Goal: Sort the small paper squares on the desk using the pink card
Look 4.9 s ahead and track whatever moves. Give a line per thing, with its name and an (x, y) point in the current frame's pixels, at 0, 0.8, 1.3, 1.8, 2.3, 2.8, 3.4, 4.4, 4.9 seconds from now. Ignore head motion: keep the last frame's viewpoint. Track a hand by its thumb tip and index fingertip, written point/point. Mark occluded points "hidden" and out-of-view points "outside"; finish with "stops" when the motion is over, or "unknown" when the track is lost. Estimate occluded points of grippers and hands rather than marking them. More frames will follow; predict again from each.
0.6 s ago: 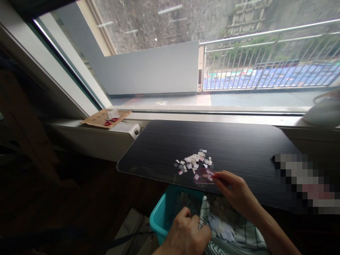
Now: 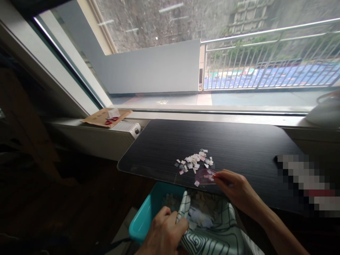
translucent pink protractor card: (205, 176) (226, 170) (225, 172) (233, 169) (231, 174) (232, 178) (238, 188) (227, 172) (225, 180)
teal bin with patterned cloth: (183, 222) (183, 221) (185, 221) (186, 220) (189, 222) (200, 226) (201, 227) (198, 226) (195, 224)
left hand: (187, 244)/(182, 237) (178, 239)/(181, 234) (179, 240)/(183, 236) (182, 240)/(184, 235) (187, 242)/(186, 236) (196, 236)/(199, 241) (204, 249)/(200, 244) (200, 250)/(198, 243) (196, 249)/(193, 239)
right hand: (215, 178)/(213, 181) (234, 175)/(231, 177) (237, 176)/(234, 178) (243, 173)/(240, 174) (244, 178)/(240, 181) (242, 182)/(239, 186) (249, 190)/(248, 196) (238, 177)/(234, 179) (237, 183)/(235, 188)

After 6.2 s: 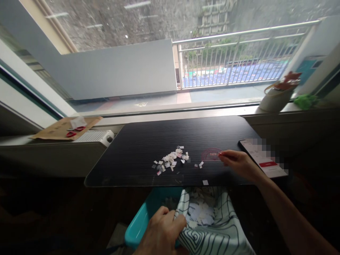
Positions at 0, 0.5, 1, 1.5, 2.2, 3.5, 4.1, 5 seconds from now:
translucent pink protractor card: (211, 154) (208, 162) (211, 164) (213, 171) (212, 168) (213, 178) (204, 175) (197, 165)
teal bin with patterned cloth: (181, 222) (182, 220) (184, 221) (186, 221) (187, 223) (183, 224) (177, 224) (189, 223)
left hand: (182, 247)/(180, 236) (179, 236)/(182, 230) unknown
right hand: (219, 159)/(219, 161) (217, 162)/(215, 165) (219, 166)/(216, 168) (221, 171)/(220, 174) (219, 169)/(219, 172) (221, 176)/(221, 180) (211, 175)/(212, 179) (206, 166)/(204, 169)

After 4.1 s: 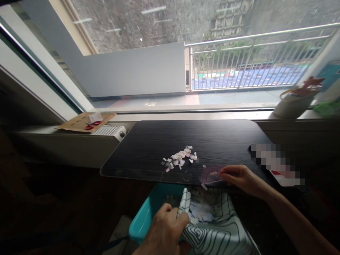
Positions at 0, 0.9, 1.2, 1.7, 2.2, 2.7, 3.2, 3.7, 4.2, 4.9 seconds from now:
translucent pink protractor card: (212, 175) (205, 165) (202, 165) (194, 165) (192, 175) (206, 153) (206, 155) (205, 164) (205, 155) (197, 164)
teal bin with patterned cloth: (183, 220) (194, 221) (198, 221) (198, 220) (199, 220) (187, 217) (176, 217) (179, 217) (188, 216) (191, 216)
left hand: (184, 240)/(184, 231) (200, 248)/(193, 231) (211, 245)/(198, 231) (212, 243)/(199, 231) (211, 245)/(198, 230) (185, 225)/(185, 232) (185, 234)/(175, 231) (187, 234)/(179, 230) (195, 241)/(186, 228) (197, 240)/(190, 226)
right hand: (220, 176)/(220, 180) (214, 166)/(213, 169) (210, 167)/(209, 170) (203, 166)/(202, 170) (200, 173)/(199, 178) (212, 156)/(210, 157) (213, 157)/(212, 159) (212, 162)/(212, 165) (211, 161)/(210, 163) (204, 167)/(203, 171)

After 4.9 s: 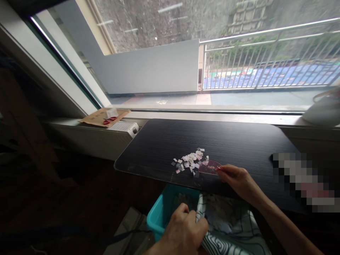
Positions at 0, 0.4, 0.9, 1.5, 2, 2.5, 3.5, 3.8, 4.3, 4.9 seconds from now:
translucent pink protractor card: (209, 168) (204, 176) (201, 167) (214, 171) (208, 164) (217, 165) (205, 164) (206, 162) (207, 172) (210, 170)
teal bin with patterned cloth: (200, 223) (200, 223) (185, 222) (180, 222) (180, 221) stops
left hand: (206, 251)/(199, 234) (206, 250)/(199, 233) (189, 244)/(185, 236) (177, 243)/(180, 232) (177, 242)/(179, 233) (177, 244)/(181, 232) (178, 243)/(180, 232) (175, 242)/(178, 232) stops
right hand: (218, 172)/(216, 176) (213, 178)/(212, 183) (211, 169)/(212, 176) (222, 176)/(221, 179) (215, 167)/(214, 171) (224, 169)/(223, 172) (214, 167)/(213, 171) (213, 165)/(213, 168) (214, 170)/(213, 175) (218, 172)/(218, 176)

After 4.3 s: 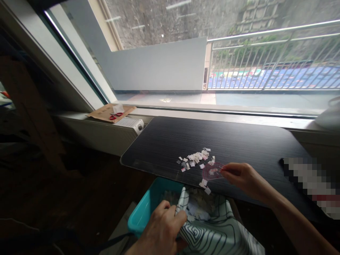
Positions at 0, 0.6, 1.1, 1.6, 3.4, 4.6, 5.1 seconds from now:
translucent pink protractor card: (212, 172) (215, 170) (220, 172) (219, 181) (214, 166) (220, 170) (218, 166)
teal bin with patterned cloth: (182, 219) (181, 219) (181, 220) (183, 220) hidden (205, 222) (210, 223)
right hand: (220, 170)/(219, 175) (225, 172)/(223, 177) (228, 176)/(228, 181) (229, 184)/(228, 190) (224, 172)/(221, 171) (229, 174)/(225, 174) (226, 170)/(223, 173)

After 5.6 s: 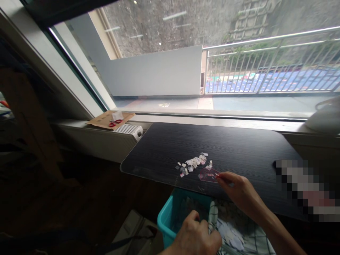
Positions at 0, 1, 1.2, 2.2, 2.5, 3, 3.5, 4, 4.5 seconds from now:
translucent pink protractor card: (209, 175) (209, 177) (208, 176) (201, 178) (206, 170) (215, 173) (218, 170) (216, 165) (219, 169)
teal bin with patterned cloth: (211, 227) (212, 228) (212, 227) (210, 228) (208, 227) (208, 228) (208, 228) (205, 226) (204, 226)
left hand: (214, 235)/(209, 240) (213, 236)/(210, 241) (213, 237)/(209, 241) (211, 238)/(207, 240) (207, 238)/(205, 240) (207, 242)/(205, 240) (207, 241)/(205, 239) (204, 237)/(203, 238) (203, 235)/(201, 238)
right hand: (219, 177)/(217, 180) (219, 180)/(216, 183) (216, 180)/(213, 183) (211, 180)/(210, 185) (215, 172)/(213, 174) (223, 174)/(223, 178) (227, 173)/(227, 176) (225, 168)/(223, 168) (228, 170)/(226, 172)

